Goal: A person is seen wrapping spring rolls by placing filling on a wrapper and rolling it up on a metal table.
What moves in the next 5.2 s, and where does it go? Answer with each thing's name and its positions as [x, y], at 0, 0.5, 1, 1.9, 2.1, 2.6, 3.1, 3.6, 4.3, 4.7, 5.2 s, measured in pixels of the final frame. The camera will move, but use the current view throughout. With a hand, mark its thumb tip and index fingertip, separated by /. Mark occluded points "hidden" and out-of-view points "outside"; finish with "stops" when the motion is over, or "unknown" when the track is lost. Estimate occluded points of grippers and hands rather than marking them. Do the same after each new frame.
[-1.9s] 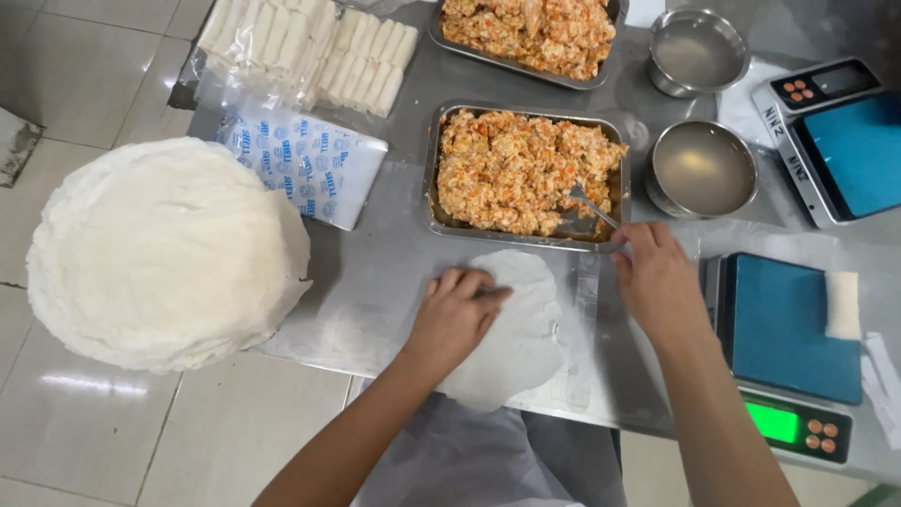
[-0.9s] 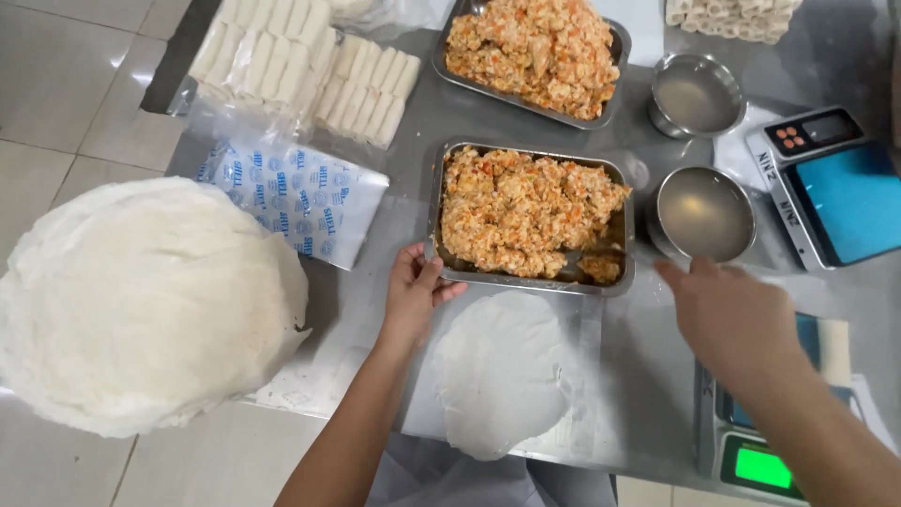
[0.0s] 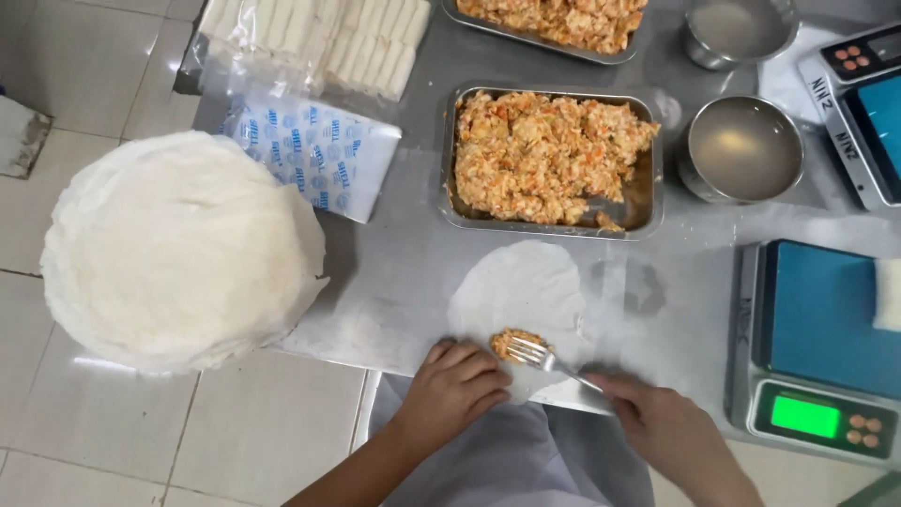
metal fork: [562, 368] [565, 295] [670, 270] stops
spring roll wrapper: [518, 318] [520, 319] [518, 304] [526, 313] [538, 321] [526, 304] [520, 313] [525, 347] [519, 339] [524, 338] [533, 300]
left hand: [510, 386]/[505, 379] [510, 385]/[504, 392] [516, 335]/[515, 314] [498, 343]/[513, 338] [509, 357]/[542, 344] [533, 360]/[540, 336] [511, 359]/[537, 348] [507, 393]/[520, 380] [510, 357]/[508, 335] [510, 347]/[519, 328] [514, 315]/[532, 291]
right hand: [628, 400]/[599, 374] [632, 343]/[595, 306] [529, 345]/[519, 318] [500, 344]/[510, 285] [564, 362]/[566, 338] [533, 367]/[574, 289] [647, 273]/[661, 228] [541, 353]/[543, 283] [523, 360]/[522, 341] [532, 356]/[533, 332] [544, 322]/[538, 289]

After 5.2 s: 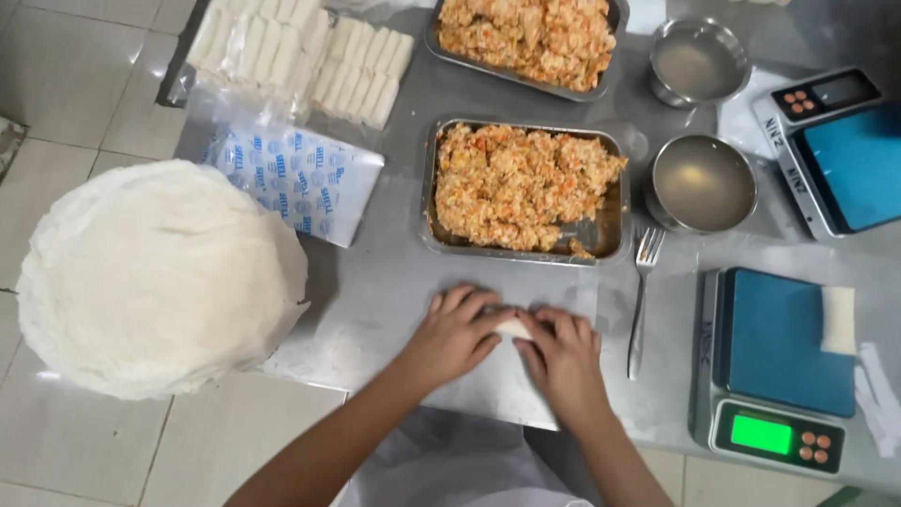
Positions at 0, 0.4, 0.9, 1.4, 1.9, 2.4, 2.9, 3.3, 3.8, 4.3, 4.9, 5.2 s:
metal fork: [641, 297] [641, 297] [641, 297] [662, 322] [620, 302] [620, 302] [620, 302] [620, 302] [581, 251] [547, 231] [510, 227] [527, 246]
spring roll wrapper: [512, 328] [608, 357] [813, 310] [821, 317] stops
spring roll wrapper: hidden hidden hidden hidden [154, 274] [294, 328] [532, 369] [517, 346] [491, 332] stops
left hand: [495, 343]/[511, 319] [546, 374]/[527, 366] [514, 382]/[523, 375] [492, 402]/[504, 396] [299, 317]/[297, 310] [298, 331]/[300, 323] [466, 362]/[476, 360] [483, 310]/[470, 298] [440, 235]/[424, 221] [439, 230]/[431, 225] stops
right hand: [523, 349]/[518, 317] [627, 377]/[631, 350] [763, 309]/[800, 282] [659, 345]/[660, 327] [650, 347]/[647, 332] [481, 435]/[473, 402] [581, 457]/[560, 409] [578, 377]/[577, 343] [641, 297]/[599, 258] [608, 262]/[570, 245] [557, 251]/[530, 238] [570, 264]/[542, 253]

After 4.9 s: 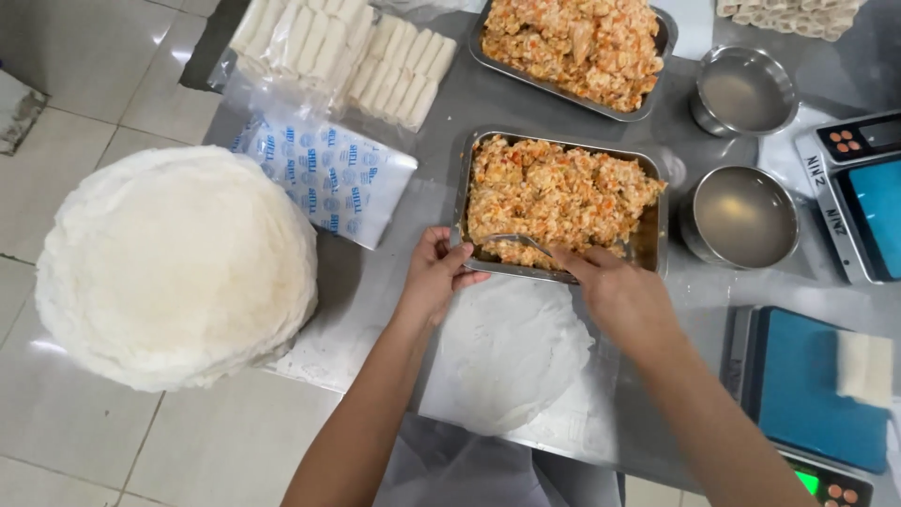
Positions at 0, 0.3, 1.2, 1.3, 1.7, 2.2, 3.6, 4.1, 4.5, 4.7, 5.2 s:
metal fork: [543, 249] [561, 270] [564, 400] [563, 371] [645, 322] stops
spring roll wrapper: [507, 353] [507, 353] [517, 345] [517, 343] [514, 341] [508, 323] [498, 356] [489, 334] [526, 351] [524, 344] [514, 336]
left hand: [466, 245]/[457, 237] [469, 246]/[460, 238] [513, 424]/[510, 414] [512, 419]/[508, 414] [509, 383]/[504, 379] [484, 271]/[473, 250] [490, 397]/[494, 387] [443, 362]/[462, 347] [490, 377]/[531, 375] [502, 378]/[534, 362] [505, 381]/[526, 369]
right hand: [587, 277]/[559, 260] [600, 291]/[571, 277] [607, 426]/[568, 401] [589, 399]/[562, 368] [647, 366]/[655, 331] [508, 361]/[503, 330] [507, 403]/[514, 388] [479, 371]/[473, 354] [546, 395]/[552, 367] [544, 387]/[544, 380] [702, 280]/[726, 250]

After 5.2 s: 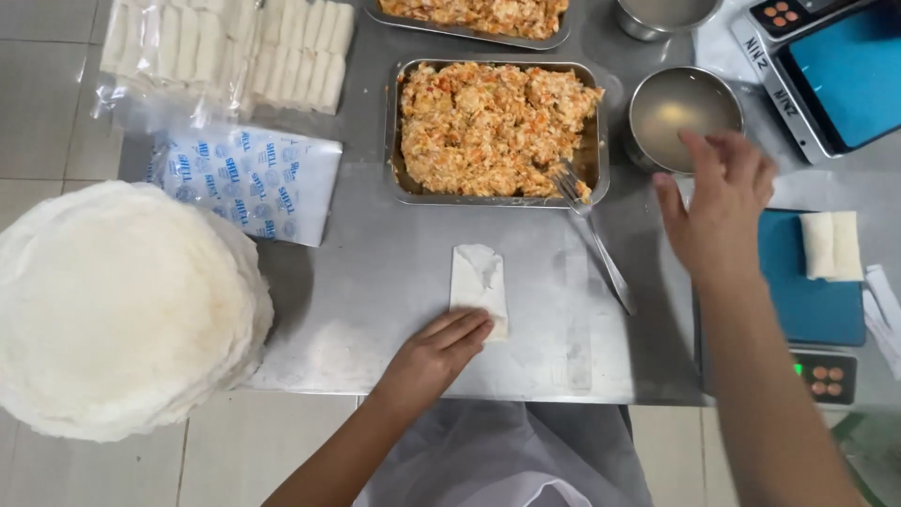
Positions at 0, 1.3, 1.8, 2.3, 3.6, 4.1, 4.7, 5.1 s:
spring roll wrapper: [479, 296] [484, 339] [490, 326] [498, 296] hidden hidden hidden [783, 260]
small stack of round wrappers: hidden hidden hidden hidden [434, 319] [450, 321] [438, 334] [435, 347]
left hand: [475, 341]/[491, 325] [471, 359]/[469, 348] [463, 338]/[466, 323] [479, 322]/[475, 301] [419, 421]/[417, 375] [487, 363]/[484, 363] [489, 390]/[469, 329] [428, 341]/[432, 321]
right hand: [647, 194]/[664, 158] [482, 362]/[482, 348] [498, 344]/[493, 323] [492, 325]/[481, 296] [527, 318]/[493, 308] [523, 353]/[516, 329] [485, 344]/[498, 305] [477, 340]/[484, 303]

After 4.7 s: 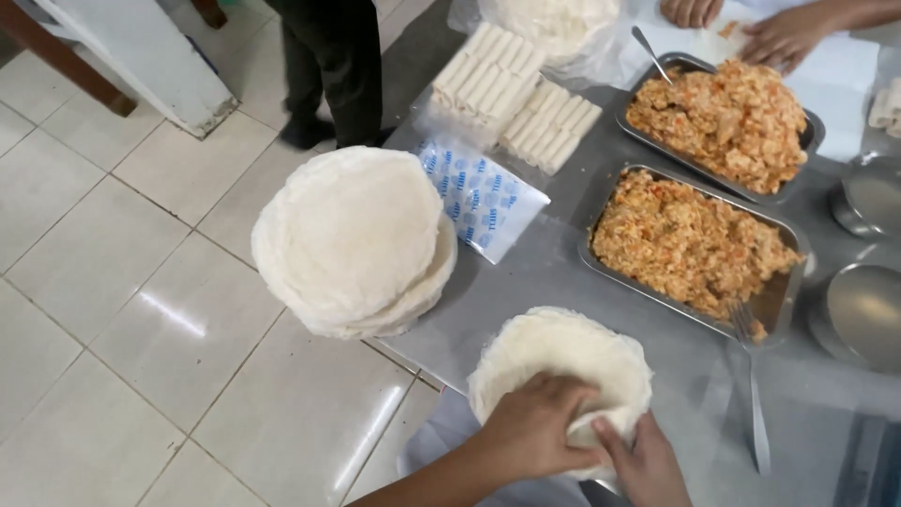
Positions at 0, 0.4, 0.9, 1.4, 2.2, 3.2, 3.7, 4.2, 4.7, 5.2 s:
small stack of round wrappers: [560, 387] [552, 396] [544, 396] [574, 388] [580, 385] [570, 398] [565, 408] [579, 408] [666, 435] [411, 320]
thin round wrapper sheets: hidden [580, 411] [585, 401] [359, 245] [336, 246] stops
thin round wrapper: hidden hidden hidden hidden hidden hidden hidden hidden [539, 359] [492, 500]
left hand: [602, 460]/[596, 397] [555, 386]/[563, 372] [584, 366]/[578, 352] [332, 212]/[310, 183] [610, 416]/[599, 431] [624, 442]/[624, 410] [600, 403]/[604, 404] [609, 397]/[621, 382] [483, 319]/[492, 314] [464, 501]/[488, 470]
right hand: [600, 419]/[618, 393] [599, 411]/[609, 383] [616, 380]/[618, 369] [644, 385]/[656, 365] [619, 465]/[632, 437] [634, 425]/[637, 433] [640, 442]/[637, 424] [664, 411]/[647, 403] [762, 440]/[739, 439] [491, 277]/[493, 243]

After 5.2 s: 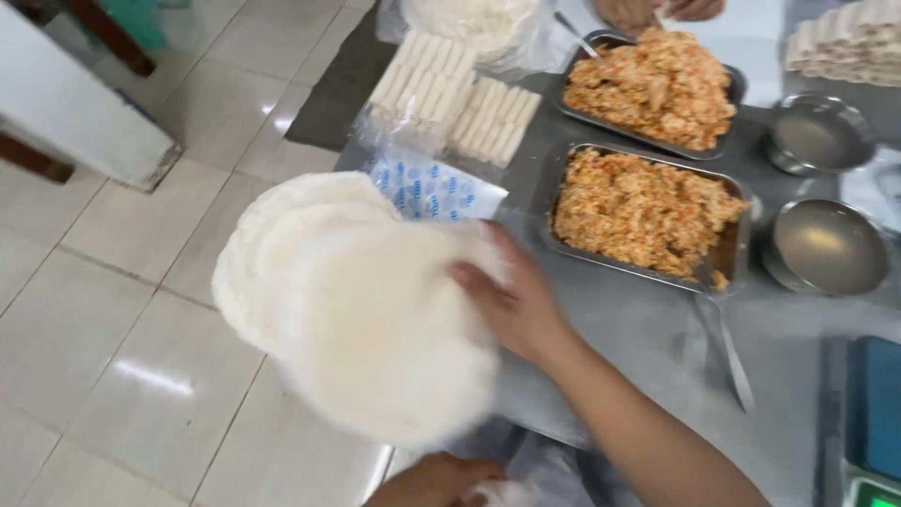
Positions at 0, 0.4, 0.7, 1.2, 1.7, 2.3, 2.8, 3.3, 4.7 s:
small stack of round wrappers: [394, 331] [321, 263] stops
thin round wrapper: [507, 490] [589, 369] [594, 346] [596, 325] [603, 344] [603, 328] [620, 341] [596, 358] [617, 366]
left hand: [481, 497]/[499, 462] [535, 354]/[531, 323] [587, 379]/[597, 346] [646, 409]/[622, 402] [578, 336]/[556, 306] [651, 414]/[643, 382] [652, 390]/[655, 390] [530, 407]/[539, 401] [653, 429]/[656, 432]
right hand: [463, 273]/[459, 240] [684, 381]/[616, 374] [640, 393]/[633, 391] [636, 396]/[629, 388] [639, 402]/[632, 401] [679, 421]/[666, 399] [685, 417]/[677, 399] [664, 407]/[644, 399] [671, 445]/[690, 405]

